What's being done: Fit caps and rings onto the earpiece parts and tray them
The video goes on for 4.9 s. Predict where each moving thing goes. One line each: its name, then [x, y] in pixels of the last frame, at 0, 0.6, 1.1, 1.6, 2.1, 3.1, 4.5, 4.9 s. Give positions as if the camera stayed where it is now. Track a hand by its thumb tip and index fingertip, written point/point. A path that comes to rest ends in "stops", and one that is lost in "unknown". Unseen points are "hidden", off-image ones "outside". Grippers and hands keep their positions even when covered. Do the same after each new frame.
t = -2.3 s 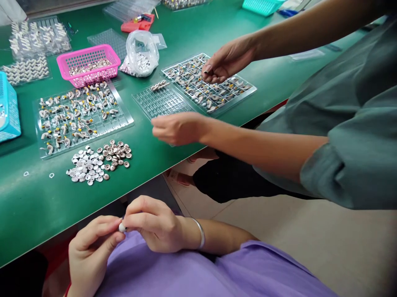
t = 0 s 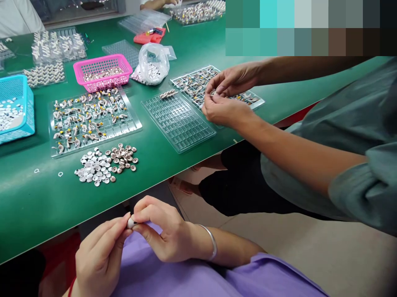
white earpiece with round cap: [131, 223] [135, 230] [133, 228] [130, 229] [131, 232] [132, 222] [138, 247] [133, 211]
left hand: [123, 231]/[129, 223] [125, 234]/[136, 231] [126, 232]/[134, 220] [121, 234]/[130, 225] [120, 236]/[129, 229] [124, 233]/[132, 223] [128, 245]/[141, 256] [129, 214]/[132, 219]
right hand: [138, 229]/[135, 229] [139, 231]/[135, 237] [138, 229]/[133, 234] [140, 230]/[130, 229] [143, 229]/[133, 230] [147, 224]/[137, 228] [142, 246]/[140, 257] [134, 214]/[134, 217]

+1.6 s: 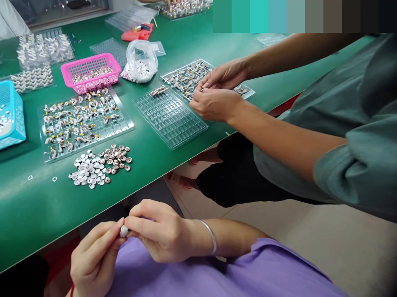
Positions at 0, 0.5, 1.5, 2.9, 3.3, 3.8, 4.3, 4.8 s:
white earpiece with round cap: [124, 231] [125, 233] [125, 224] [132, 248] [127, 213] [124, 212] [114, 206] [126, 210]
left hand: [117, 237]/[123, 227] [116, 239]/[122, 231] [119, 235]/[126, 225] [121, 247]/[134, 258] [123, 216]/[126, 220] [120, 216]/[122, 216] [115, 212]/[115, 200] [128, 215]/[126, 211]
right hand: [133, 231]/[123, 231] [136, 230]/[126, 232] [140, 225]/[131, 229] [137, 246]/[135, 258] [128, 216]/[128, 219] [128, 213]/[128, 216] [116, 216]/[120, 211] [131, 215]/[125, 210]

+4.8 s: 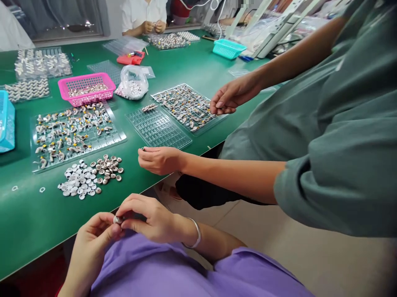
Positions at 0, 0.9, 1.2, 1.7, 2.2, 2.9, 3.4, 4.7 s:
white earpiece with round cap: [117, 219] [119, 210] [122, 193] [133, 182] [136, 178] [135, 182] [137, 183] [139, 185]
left hand: [120, 224]/[117, 221] [120, 217]/[122, 220] [121, 193]/[120, 204] [135, 185]/[132, 193] [142, 184]/[137, 191] [141, 188]/[137, 193] [142, 189]/[140, 193] [95, 187]/[87, 179]
right hand: [122, 224]/[116, 219] [122, 211]/[115, 207] [123, 191]/[117, 194] [133, 181]/[128, 184] [137, 178]/[129, 179] [136, 181]/[129, 179] [138, 183]/[130, 179] [142, 182]/[136, 179]

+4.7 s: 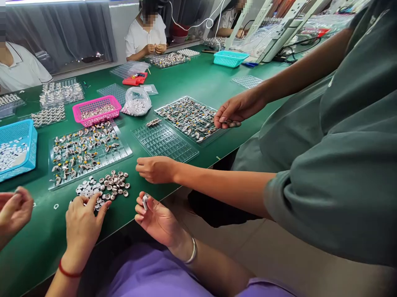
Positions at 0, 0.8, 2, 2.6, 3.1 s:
white earpiece with round cap: [145, 201] [146, 201] [134, 207] [141, 201] [165, 182]
left hand: [105, 202]/[98, 193] [125, 176]/[124, 169] [134, 214]/[132, 212] [143, 208]/[139, 200] [164, 183]/[159, 182]
right hand: [148, 199]/[142, 195] [148, 198]/[143, 195] [134, 221]/[133, 197] [143, 209]/[143, 197] [156, 186]/[156, 180]

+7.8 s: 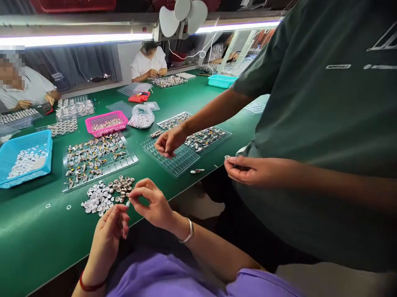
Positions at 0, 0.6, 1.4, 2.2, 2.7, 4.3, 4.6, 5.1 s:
white and copper earpiece: [128, 202] [140, 207] [147, 225] [157, 234] [157, 234] [146, 194] stops
small white ring: hidden hidden [142, 238] [147, 255] [148, 254] [134, 198] [134, 199] [140, 197]
left hand: [119, 207]/[126, 210] [137, 214]/[135, 212] [145, 229]/[141, 233] [143, 238]/[148, 245] [141, 239]/[147, 244] unknown
right hand: [131, 200]/[128, 197] [140, 212]/[138, 207] [146, 231]/[146, 231] [153, 243]/[154, 240] [152, 240]/[155, 239] [143, 199]/[145, 199] [142, 201]/[145, 201] [148, 197]/[151, 199]

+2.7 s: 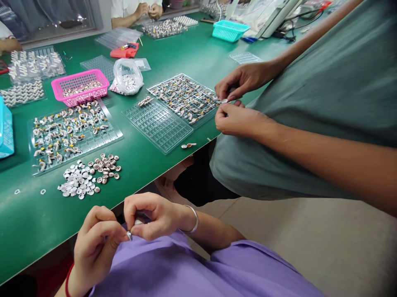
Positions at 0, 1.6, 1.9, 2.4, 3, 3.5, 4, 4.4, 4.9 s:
white and copper earpiece: [136, 224] [126, 178] [126, 179] [129, 177] [139, 169] [140, 170] stops
small white ring: [130, 235] [115, 180] [115, 181] [122, 179] [83, 223] stops
right hand: [129, 235]/[134, 230] [122, 184]/[125, 183] [121, 185]/[125, 185] [129, 180]/[131, 182] [138, 167]/[140, 169] [134, 171]/[137, 172] [135, 171]/[137, 173] stops

